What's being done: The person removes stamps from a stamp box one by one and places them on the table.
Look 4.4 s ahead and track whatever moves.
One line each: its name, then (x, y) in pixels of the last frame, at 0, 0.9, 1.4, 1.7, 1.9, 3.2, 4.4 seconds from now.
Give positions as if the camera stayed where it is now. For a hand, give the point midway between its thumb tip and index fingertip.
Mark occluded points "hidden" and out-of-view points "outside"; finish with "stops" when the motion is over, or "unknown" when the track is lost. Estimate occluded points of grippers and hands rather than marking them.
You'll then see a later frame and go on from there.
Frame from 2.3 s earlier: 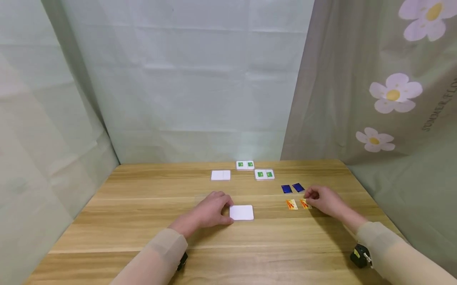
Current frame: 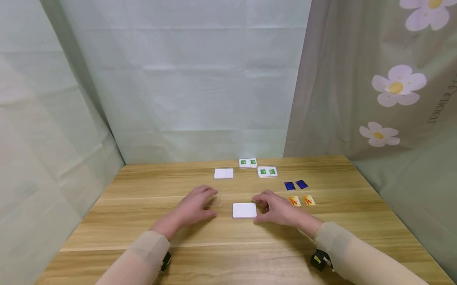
clear plastic lid: (213, 199) (210, 198) (212, 198) (215, 201) (220, 202) (242, 208) (244, 209)
left hand: (209, 203) (199, 201) (202, 200) (204, 201) (209, 202) (232, 207) (235, 213)

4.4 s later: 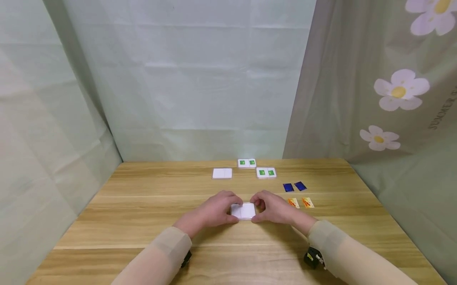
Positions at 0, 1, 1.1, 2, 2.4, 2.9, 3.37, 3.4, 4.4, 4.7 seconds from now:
white stamp box base: (243, 211) (241, 210) (241, 209) (241, 209) (239, 208) (233, 201) (226, 194) (226, 194) (221, 187) (221, 186)
clear plastic lid: (242, 210) (241, 208) (241, 209) (241, 208) (239, 207) (233, 200) (226, 193) (226, 193) (221, 186) (221, 185)
left hand: (233, 214) (229, 211) (228, 211) (228, 227) (226, 226) (220, 218) (214, 211) (214, 210) (210, 203) (210, 202)
right hand: (243, 212) (243, 209) (244, 210) (243, 227) (241, 226) (233, 218) (226, 210) (226, 209) (221, 201) (221, 200)

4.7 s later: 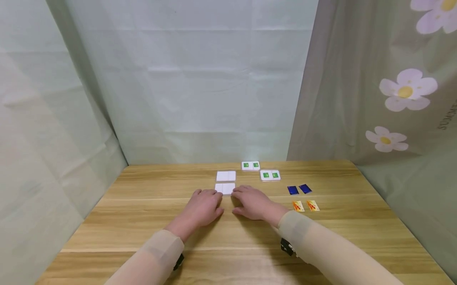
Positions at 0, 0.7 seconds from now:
left hand: (214, 205) (221, 198)
right hand: (224, 203) (235, 198)

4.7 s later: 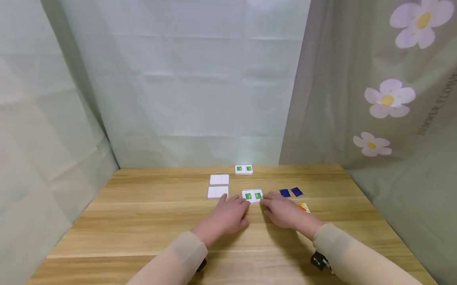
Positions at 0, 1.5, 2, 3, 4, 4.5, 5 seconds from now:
white stamp box base: (253, 196) (231, 212) stops
clear plastic lid: (253, 195) (232, 210) (231, 210) (230, 210) (230, 210) (229, 208) (226, 206)
green stamp: (258, 196) (237, 211) stops
left hand: (242, 213) (219, 225) (218, 215) (220, 214) (220, 214) (219, 211) (213, 210)
right hand: (255, 208) (235, 228) (234, 213) (229, 210) stops

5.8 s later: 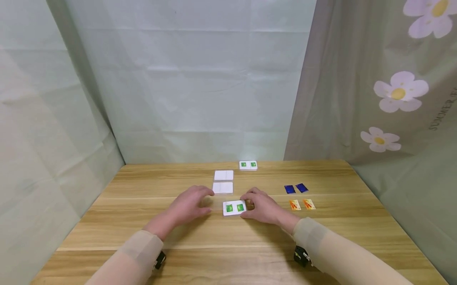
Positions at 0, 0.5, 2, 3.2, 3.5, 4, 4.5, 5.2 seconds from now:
clear plastic lid: (215, 202) (205, 202) (202, 204) hidden hidden hidden hidden hidden
left hand: (205, 204) (194, 202) (197, 203) (221, 207) stops

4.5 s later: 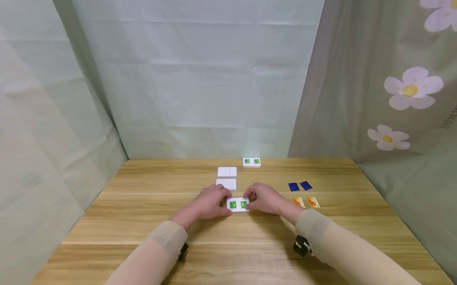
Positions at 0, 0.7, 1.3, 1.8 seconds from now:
green stamp: (243, 204) (244, 203) (244, 202) (250, 196)
right hand: (237, 204) (238, 204) (238, 202) (243, 194)

